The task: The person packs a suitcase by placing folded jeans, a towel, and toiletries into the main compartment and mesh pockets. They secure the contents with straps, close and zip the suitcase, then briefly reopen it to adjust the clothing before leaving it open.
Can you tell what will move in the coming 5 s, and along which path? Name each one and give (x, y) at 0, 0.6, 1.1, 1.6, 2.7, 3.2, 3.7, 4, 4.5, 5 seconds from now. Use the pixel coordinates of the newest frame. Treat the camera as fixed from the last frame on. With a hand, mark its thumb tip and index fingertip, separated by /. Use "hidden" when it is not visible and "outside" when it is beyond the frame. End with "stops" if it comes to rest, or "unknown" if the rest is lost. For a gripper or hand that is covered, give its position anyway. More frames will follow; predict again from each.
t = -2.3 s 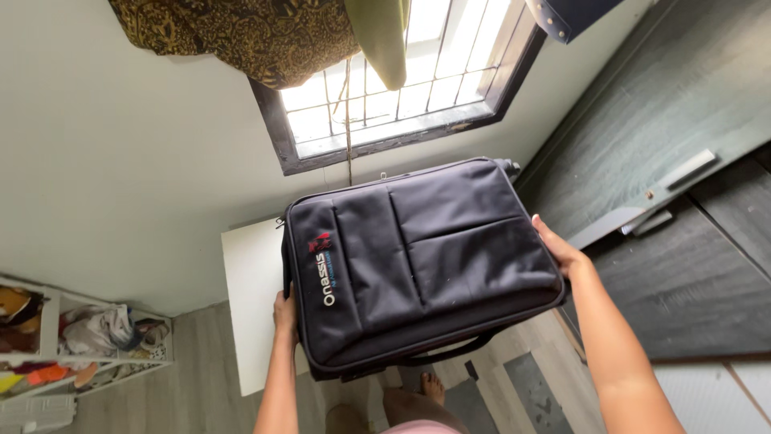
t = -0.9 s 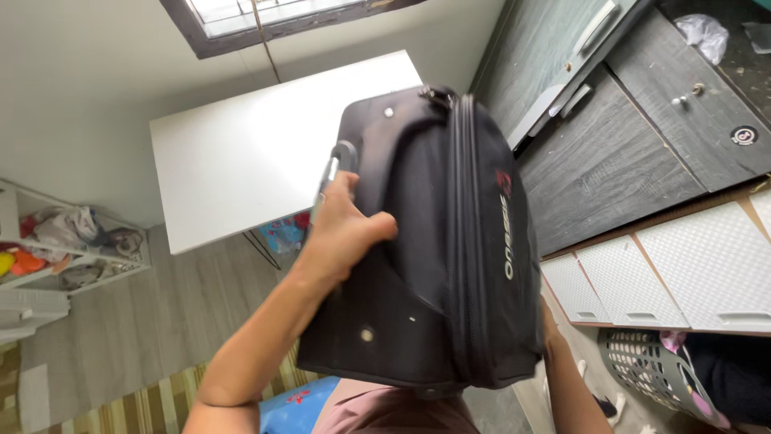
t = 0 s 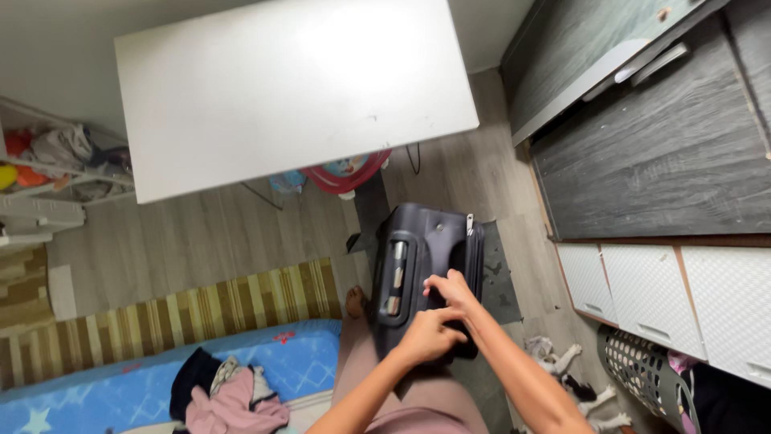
black wheeled suitcase: (428, 280) (477, 257) (470, 244) (453, 256) (471, 252) (478, 236) (473, 228) (479, 228) (461, 246) (476, 242)
left hand: (456, 337)/(459, 320) (386, 332)/(394, 324) (406, 314)/(417, 303) (438, 290)/(465, 275) (368, 293)/(396, 277) (342, 299)/(369, 280) (343, 302)/(370, 281) (355, 297)/(378, 274) (377, 297)/(403, 277) (461, 211)/(466, 191)
right hand: (428, 278)/(438, 276) (473, 269)/(471, 261) (479, 258)/(476, 246) (469, 275)/(472, 283) (516, 288)/(538, 279) (547, 208)/(547, 196) (526, 177)/(516, 162) (535, 190)/(540, 164) (486, 346)/(502, 313) (476, 299)/(484, 282)

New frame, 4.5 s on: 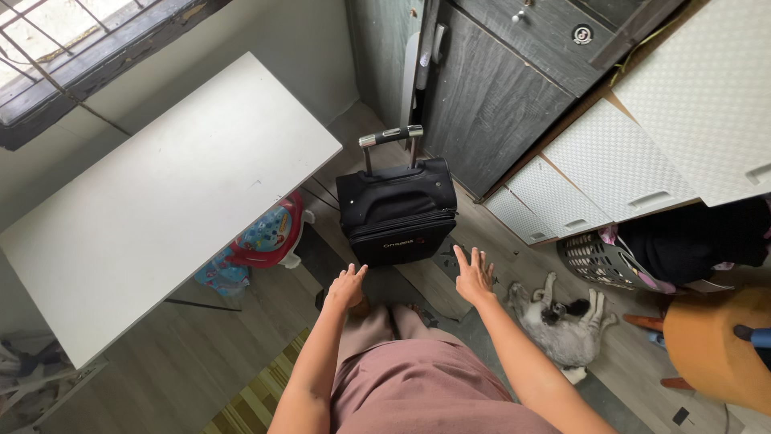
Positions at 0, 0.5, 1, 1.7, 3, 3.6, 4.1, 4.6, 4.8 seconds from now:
black wheeled suitcase: (398, 211) (407, 201) (435, 210) (438, 213) (430, 227) (424, 210) (428, 218) (422, 221) (451, 227)
left hand: (353, 290)/(366, 262) (378, 184)/(375, 166) (423, 164)/(419, 169) (427, 179)/(424, 179) (437, 229)/(428, 212) (429, 197)/(410, 195) (427, 196)/(409, 193) (408, 180)/(393, 184) (408, 158)/(398, 170)
right hand: (460, 277)/(456, 244) (432, 246)/(432, 229) (419, 249)/(418, 241) (442, 169)/(442, 165) (428, 243)/(436, 248) (476, 222)/(477, 219) (426, 278)/(434, 274) (452, 277)/(455, 270) (490, 255)/(495, 245)

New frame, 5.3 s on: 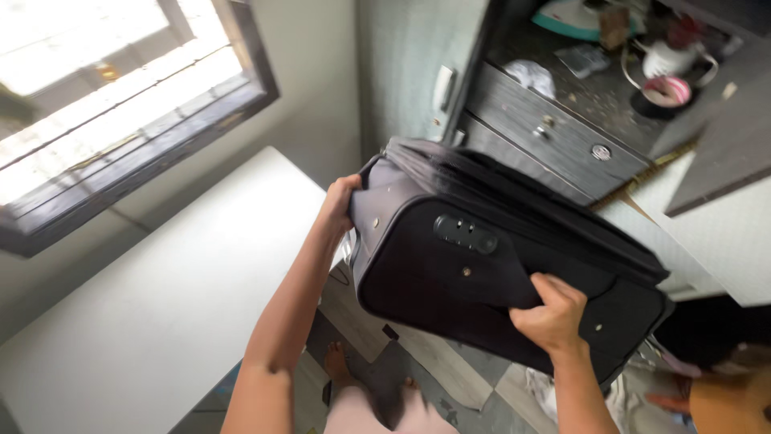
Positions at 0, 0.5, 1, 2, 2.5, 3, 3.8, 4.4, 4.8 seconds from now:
black wheeled suitcase: (500, 259) (273, 162) (87, 208) (93, 243) (179, 231) (173, 242) (120, 235) (155, 229) (157, 222)
left hand: (360, 182)/(367, 183) (121, 174)/(126, 171) outside/(7, 299) outside (243, 270)/(234, 252) (314, 220)/(309, 219) outside (53, 312)/(49, 304) (49, 296)/(62, 281)
right hand: (519, 288)/(529, 280) (267, 173)/(257, 166) (50, 247)/(21, 245) (173, 330)/(140, 324) (334, 159)/(338, 149) (351, 197)/(359, 195) (213, 142)/(238, 133) (220, 115)/(245, 144) (229, 126)/(259, 143)

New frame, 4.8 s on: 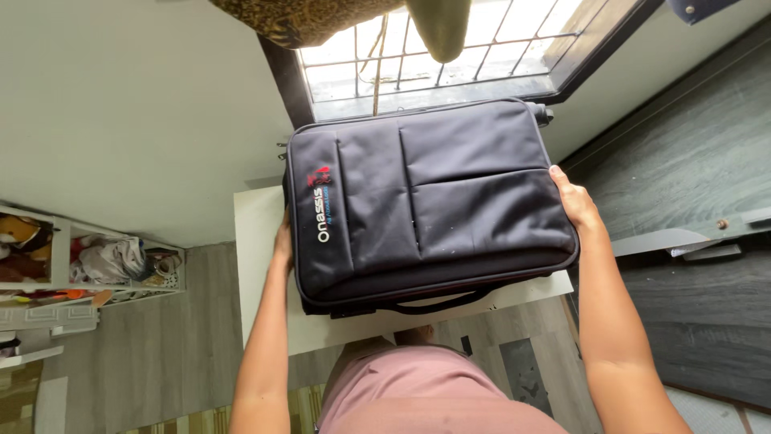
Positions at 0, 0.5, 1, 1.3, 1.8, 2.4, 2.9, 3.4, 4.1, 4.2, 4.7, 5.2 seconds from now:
left hand: (292, 207)/(296, 196) (386, 182)/(356, 145) (421, 202)/(384, 168) (419, 199)/(385, 159) (284, 155)/(287, 138) (290, 163)/(291, 156) (297, 256)/(296, 248) (297, 272)/(302, 259) (324, 290)/(322, 289) (347, 291)/(344, 296) (468, 307)/(460, 305) (462, 310)/(476, 276)
right hand: (554, 169)/(546, 188) (462, 174)/(480, 132) (424, 202)/(437, 157) (419, 197)/(434, 153) (393, 199)/(409, 158) (385, 199)/(409, 156) (382, 187)/(406, 145) (375, 174)/(400, 134) (351, 276)/(330, 246) (347, 282)/(330, 251) (465, 278)/(469, 301) (456, 305)/(453, 315)

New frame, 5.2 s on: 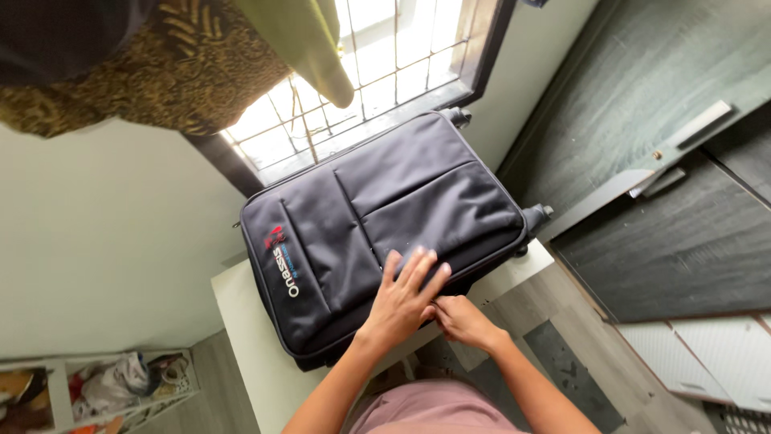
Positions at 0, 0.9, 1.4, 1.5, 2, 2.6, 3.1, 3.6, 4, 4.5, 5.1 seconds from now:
black wheeled suitcase: (383, 239) (397, 201) (409, 189) (410, 183) (411, 187) (405, 190) (416, 209) (417, 210) (399, 218) (371, 230) (358, 235)
left hand: (432, 312)/(435, 276) (523, 197)/(523, 175) (528, 180)/(517, 184) (527, 181)/(518, 185) (530, 187)/(521, 190) (535, 188)/(527, 190) (464, 229)/(444, 183) (446, 279)/(447, 225) (366, 172)/(372, 145) (255, 51)/outside (220, 27)/outside
right hand: (435, 308)/(436, 319) (524, 238)/(539, 234) (536, 204)/(548, 200) (532, 191)/(543, 187) (456, 120)/(465, 113) (416, 96)/(415, 102) (418, 110)/(409, 111) (491, 127)/(477, 114) (533, 155)/(530, 144) (483, 220)/(494, 186) (493, 221)/(488, 186)

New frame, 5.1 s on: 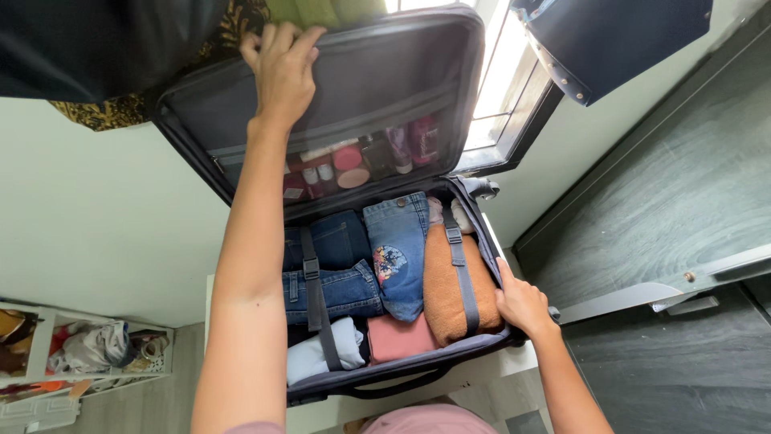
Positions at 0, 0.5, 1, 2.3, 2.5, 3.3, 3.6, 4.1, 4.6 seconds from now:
gray buckle strap: (459, 259) (459, 259) (459, 259) (453, 255) (455, 253) (466, 300) (500, 377) (484, 353) (496, 348)
left hand: (313, 54)/(322, 31) (266, 97)/(281, 69) (323, 267)/(335, 252) (444, 217)/(445, 220) (453, 222)/(439, 199) (430, 188)/(430, 171) (437, 212)/(447, 194) (396, 225)/(404, 212) (306, 249)/(303, 259)
right hand: (498, 292)/(502, 258) (482, 283)/(493, 255) (453, 233)/(464, 236) (448, 232)/(442, 230) (446, 235)/(440, 229) (489, 294)/(490, 271) (528, 401)/(517, 387) (507, 379)/(502, 361) (364, 266)/(360, 267)

